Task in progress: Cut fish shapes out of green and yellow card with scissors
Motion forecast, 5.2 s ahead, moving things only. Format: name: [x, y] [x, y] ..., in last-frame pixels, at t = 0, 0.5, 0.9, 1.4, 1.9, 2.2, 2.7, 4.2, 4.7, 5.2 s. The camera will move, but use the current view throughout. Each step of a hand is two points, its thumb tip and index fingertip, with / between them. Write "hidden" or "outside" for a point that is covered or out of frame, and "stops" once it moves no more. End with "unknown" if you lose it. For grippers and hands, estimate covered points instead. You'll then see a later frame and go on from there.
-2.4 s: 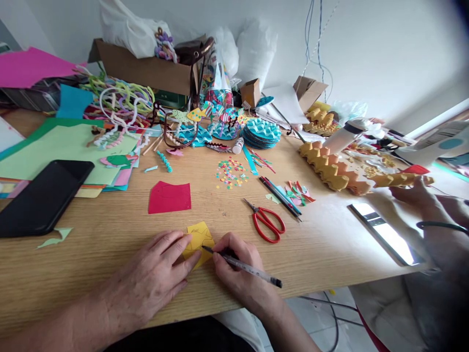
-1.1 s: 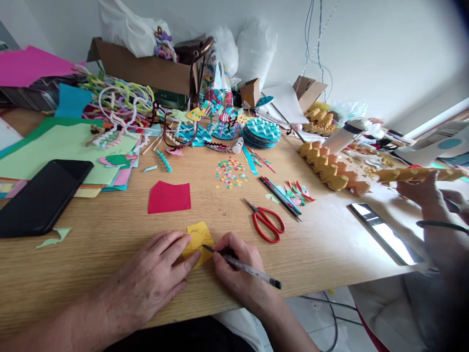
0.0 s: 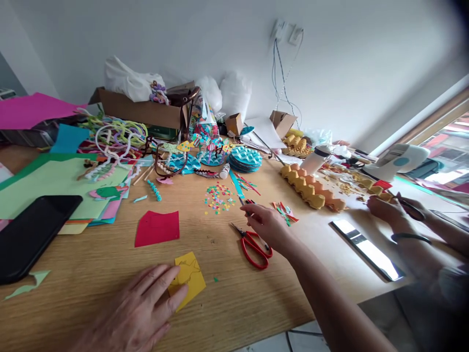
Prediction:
yellow card with fish drawing: [188, 279] [188, 279] [184, 283] [182, 272] [180, 234] [175, 239] [164, 234] [136, 205] [142, 210] [145, 212]
clear ballpoint pen: [249, 211] [252, 224] stops
red-handled scissors: [251, 243] [251, 243] [251, 243] [251, 243] [251, 243] [251, 243] [269, 247] [190, 234] [192, 243] [192, 244]
right hand: [252, 218]/[240, 210] [242, 230]/[236, 230] [196, 264]/[189, 256] [199, 255]/[195, 255] [194, 231]/[201, 218] [192, 235]/[197, 231] [224, 238]/[222, 239] [180, 236]/[191, 245] [182, 245]/[192, 254] [182, 245]/[194, 256]

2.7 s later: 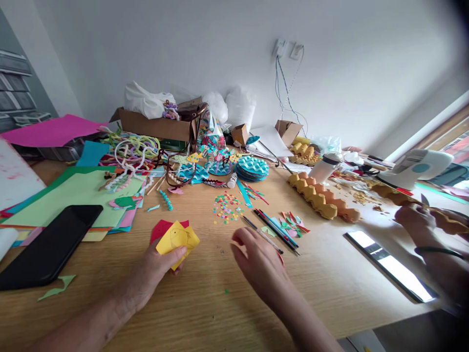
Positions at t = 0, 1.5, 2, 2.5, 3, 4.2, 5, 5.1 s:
yellow card with fish drawing: [177, 242] [153, 215] [158, 219] [161, 221] [161, 222] stops
red-handled scissors: [280, 258] [201, 241] [202, 248] stops
left hand: [190, 247]/[185, 252] [169, 215]/[173, 209] [172, 222]/[176, 215] [174, 226]/[179, 222] [175, 228]/[181, 222] [173, 228]/[182, 224] stops
right hand: [234, 248]/[232, 249] [192, 245]/[202, 254] [194, 254]/[204, 263] [195, 254]/[206, 265] [190, 254]/[208, 266] stops

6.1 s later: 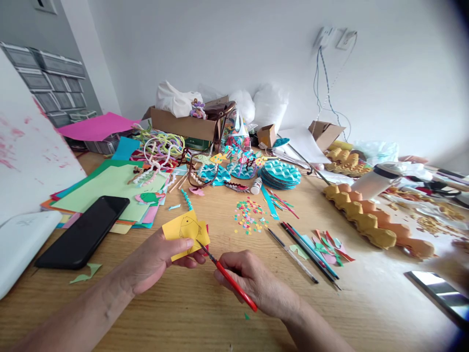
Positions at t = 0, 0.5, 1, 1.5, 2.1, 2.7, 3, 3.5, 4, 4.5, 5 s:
yellow card with fish drawing: [186, 234] [186, 234] [186, 235] [186, 235] [187, 240] [192, 244] [189, 245] [189, 246] stops
left hand: [197, 242]/[207, 234] [197, 243]/[207, 235] [196, 239]/[207, 232] [196, 240]/[204, 238] [193, 228]/[197, 224] [200, 238]/[203, 228] [201, 234]/[203, 235] [203, 236]/[199, 233] [203, 239]/[199, 237] [205, 238]/[200, 231] [204, 237]/[202, 231]
right hand: [210, 274]/[231, 288] [210, 275]/[231, 287] [211, 275]/[232, 286] [211, 275]/[230, 286] [213, 274]/[230, 286] [216, 260]/[221, 282] [213, 263]/[220, 284] [211, 264]/[219, 284] stops

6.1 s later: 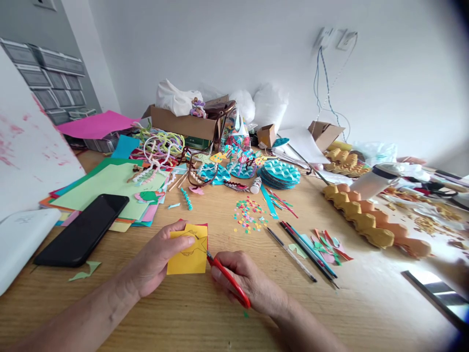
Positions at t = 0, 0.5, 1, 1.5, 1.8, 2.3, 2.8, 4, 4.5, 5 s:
yellow card with fish drawing: [188, 249] [188, 250] [188, 250] [189, 253] [196, 251] [205, 248] [205, 251] [205, 253] [206, 253] [208, 256]
red-handled scissors: [225, 274] [225, 274] [224, 274] [224, 276] [227, 276] [230, 277] [230, 280] [229, 282] stops
left hand: [200, 238]/[201, 231] [199, 236]/[200, 235] [199, 237]/[201, 236] [197, 233]/[194, 238] [198, 232]/[197, 234] [200, 235]/[199, 237] [201, 238]/[200, 241] [203, 236]/[200, 242] [202, 237]/[202, 241] [204, 241]/[205, 242]
right hand: [209, 268]/[224, 285] [209, 268]/[225, 285] [210, 269]/[227, 285] [207, 271]/[223, 286] [206, 266]/[217, 283] [208, 261]/[209, 284] [204, 268]/[208, 290] [207, 265]/[204, 290] [205, 270]/[195, 285] [206, 269]/[193, 283]

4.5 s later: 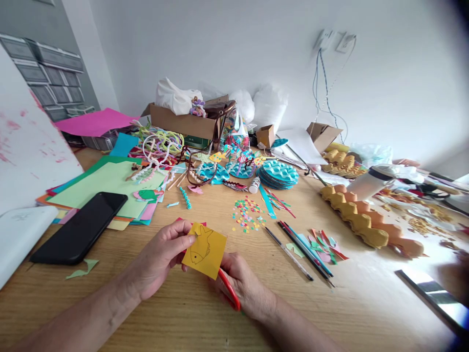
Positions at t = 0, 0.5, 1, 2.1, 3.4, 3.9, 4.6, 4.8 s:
yellow card with fish drawing: [204, 251] [206, 254] [208, 258] [186, 233] [186, 235] [185, 237] [192, 247] [192, 252]
red-handled scissors: [226, 282] [227, 283] [230, 287] [255, 284] [258, 295] stops
small yellow card scrap: hidden hidden hidden [207, 259] [203, 256] [237, 254] [285, 250] [299, 250]
left hand: [201, 236]/[200, 240] [203, 240]/[203, 240] [205, 242]/[206, 243] [189, 222]/[188, 212] [187, 226]/[188, 211] [188, 228]/[187, 213] [199, 236]/[196, 225] [203, 239]/[201, 225]
right hand: [203, 267]/[193, 283] [204, 267]/[191, 281] [205, 267]/[191, 280] [254, 277]/[258, 280] [205, 256]/[207, 253] [232, 249]/[227, 251] [283, 245]/[282, 254] [239, 243]/[237, 250]

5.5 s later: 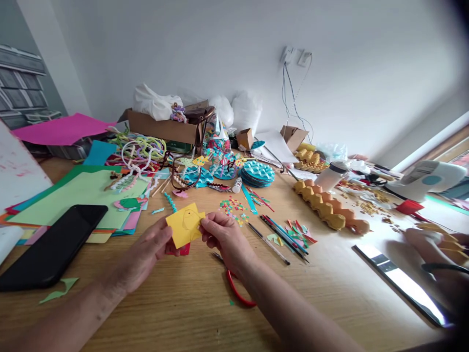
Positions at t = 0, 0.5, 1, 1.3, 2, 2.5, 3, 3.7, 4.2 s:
yellow card with fish drawing: [185, 225] [171, 230] [171, 235] [169, 233] [183, 231] [181, 232] [169, 225] [171, 229] [172, 231]
red-handled scissors: [234, 280] [234, 280] [236, 274] [235, 272] [225, 216] [223, 227] [205, 262] [208, 258] [208, 259]
left hand: [177, 224]/[186, 219] [185, 232]/[184, 230] [183, 227]/[183, 222] [182, 227]/[179, 223] [196, 222]/[196, 217] [195, 225]/[193, 221] [176, 216]/[176, 213] [180, 222]/[180, 218] [181, 224]/[182, 220]
right hand: [200, 219]/[203, 228] [191, 230]/[194, 235] [240, 272]/[239, 274] [245, 279]/[244, 282] [204, 227]/[214, 222] [206, 230]/[213, 232] [195, 255]/[203, 270] stops

